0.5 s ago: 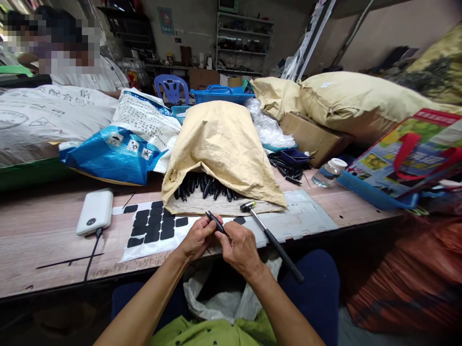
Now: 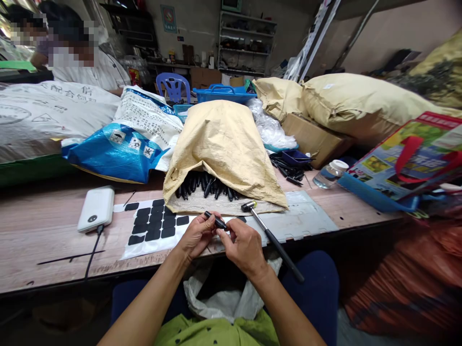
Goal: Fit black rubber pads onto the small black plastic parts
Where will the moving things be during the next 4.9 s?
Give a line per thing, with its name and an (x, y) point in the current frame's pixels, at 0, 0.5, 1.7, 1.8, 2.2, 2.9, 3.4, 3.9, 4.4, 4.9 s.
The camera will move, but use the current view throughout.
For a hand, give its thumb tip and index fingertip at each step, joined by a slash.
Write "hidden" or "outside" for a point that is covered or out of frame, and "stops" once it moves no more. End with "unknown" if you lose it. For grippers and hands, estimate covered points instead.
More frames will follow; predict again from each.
small mallet with black handle: (270, 236) (270, 236) (270, 234) (269, 235) (265, 232) (246, 243) (265, 236) (270, 237) (274, 238) (274, 238)
small black plastic part: hidden hidden (222, 208) (226, 217) (226, 219) (221, 219) (224, 215) (224, 214) (223, 211) (221, 217)
left hand: (216, 216)/(219, 215) (218, 221)/(220, 212) (221, 211)/(221, 207) (224, 218)/(224, 214) (225, 222)/(225, 218) (224, 222)/(225, 221) (224, 219)/(225, 216) (222, 212)/(225, 216) stops
right hand: (221, 231)/(226, 234) (220, 234)/(222, 237) (265, 232)/(265, 228) (264, 230)/(265, 226) (262, 229)/(260, 228) (245, 242)/(238, 225) (263, 230)/(257, 220) (268, 229)/(264, 221) (222, 225)/(228, 223) (224, 225)/(227, 223)

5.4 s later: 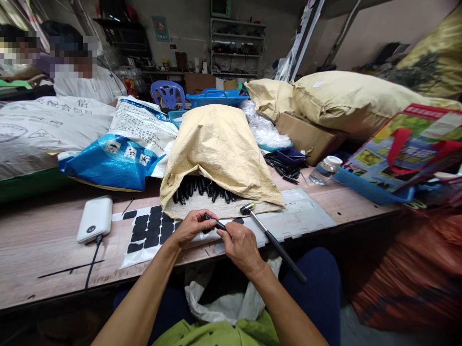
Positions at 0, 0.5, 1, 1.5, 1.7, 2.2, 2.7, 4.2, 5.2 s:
small mallet with black handle: (270, 237) (270, 237) (270, 237) (270, 237) (270, 237) (270, 237) (270, 237) (253, 244) (268, 237)
small black plastic part: (217, 224) (219, 225) (220, 226) (216, 225) (216, 223) (228, 241) hidden hidden hidden
left hand: (218, 221)/(217, 221) (219, 219)/(217, 222) (220, 219)/(216, 225) (220, 223)/(216, 226) (220, 223)/(216, 225) (219, 236)/(219, 227) (193, 185)/(186, 186) (223, 227)/(222, 223) (223, 221)/(223, 223)
right hand: (221, 230)/(226, 237) (219, 231)/(227, 241) (219, 231)/(226, 239) (219, 233)/(221, 241) (219, 233)/(222, 242) (226, 243)/(231, 251) (242, 282)/(246, 281) (251, 240)/(241, 224) (258, 225)/(254, 215)

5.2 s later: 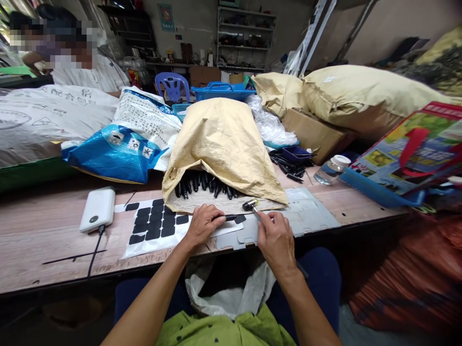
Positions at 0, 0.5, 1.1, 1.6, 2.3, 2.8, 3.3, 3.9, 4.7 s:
small mallet with black handle: (270, 235) (272, 233) (272, 233) (272, 233) (272, 233) (272, 233) (272, 233) (272, 232) (248, 237)
small black plastic part: (226, 218) (226, 222) (225, 223) (226, 225) (226, 226) (236, 254) hidden hidden hidden
left hand: (225, 217)/(225, 219) (229, 226)/(228, 221) (223, 225)/(225, 225) (226, 223)/(226, 227) (223, 225)/(226, 226) (212, 206)/(212, 198) (183, 190)/(179, 191) (225, 218)/(225, 212) (225, 218)/(225, 215)
right hand: (261, 222)/(257, 212) (236, 223)/(233, 220) (231, 226)/(230, 228) (227, 228)/(229, 224) (230, 228)/(229, 229) (239, 257)/(243, 258) (241, 278)/(239, 272) (267, 226)/(266, 224) (246, 234)/(238, 220)

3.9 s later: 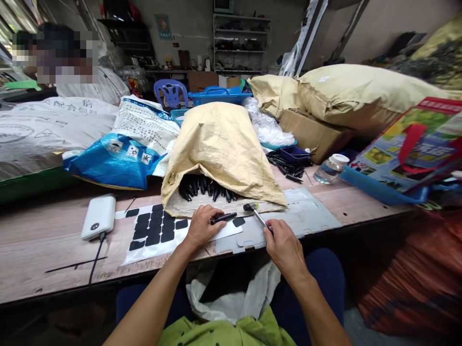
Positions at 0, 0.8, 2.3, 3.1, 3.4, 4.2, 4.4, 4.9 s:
small mallet with black handle: (271, 235) (246, 240) (267, 235) stops
small black plastic part: (224, 217) (221, 218) (213, 214) (210, 219) (211, 217) (213, 224) (212, 222) (212, 220)
left hand: (224, 221)/(224, 215) (223, 222)/(224, 219) (213, 214)/(215, 212) (211, 219)/(211, 221) (212, 216)/(212, 221) (216, 221)/(210, 229) (214, 216)/(208, 227) (214, 215)/(208, 228)
right hand: (266, 229)/(265, 226) (244, 238)/(235, 223) (214, 225)/(216, 225) (211, 227)/(216, 236) (208, 227)/(220, 235) (212, 228)/(213, 235) (208, 230)/(215, 234) (207, 231)/(215, 233)

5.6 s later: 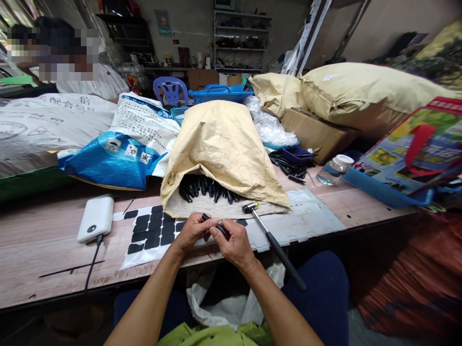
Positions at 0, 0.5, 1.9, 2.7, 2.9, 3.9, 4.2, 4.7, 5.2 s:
small mallet with black handle: (271, 238) (271, 238) (271, 238) (271, 236) (266, 237) (245, 243) (268, 235) (275, 236) (276, 234)
left hand: (219, 219)/(209, 234) (219, 218)/(208, 234) (188, 192)/(180, 197) (224, 220)/(224, 216) (225, 220)/(224, 216) (223, 221)/(223, 220) (223, 222)/(224, 217) stops
right hand: (212, 228)/(217, 237) (214, 227)/(217, 237) (244, 288)/(246, 285) (266, 230)/(265, 230) (263, 229)/(258, 227) (243, 238)/(233, 223) (264, 227)/(257, 215) (254, 223)/(250, 212) (227, 220)/(227, 221)

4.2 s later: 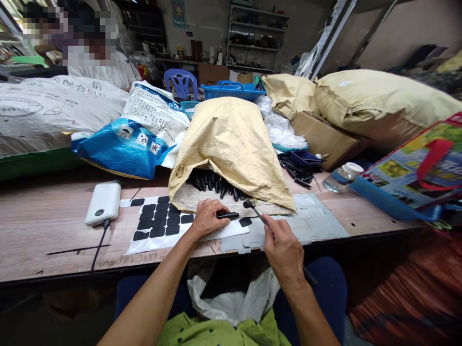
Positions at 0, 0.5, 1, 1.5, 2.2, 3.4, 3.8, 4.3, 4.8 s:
left hand: (228, 219)/(229, 214) (229, 217)/(231, 214) (231, 218)/(232, 215) (229, 218)/(232, 217) (229, 212)/(234, 212) (228, 223)/(232, 223) stops
right hand: (270, 227)/(263, 214) (260, 222)/(257, 211) (234, 216)/(233, 217) (231, 215)/(233, 219) (232, 214)/(231, 209) (231, 223)/(235, 226) (229, 222)/(233, 221) (229, 222)/(231, 219) (232, 222)/(234, 228)

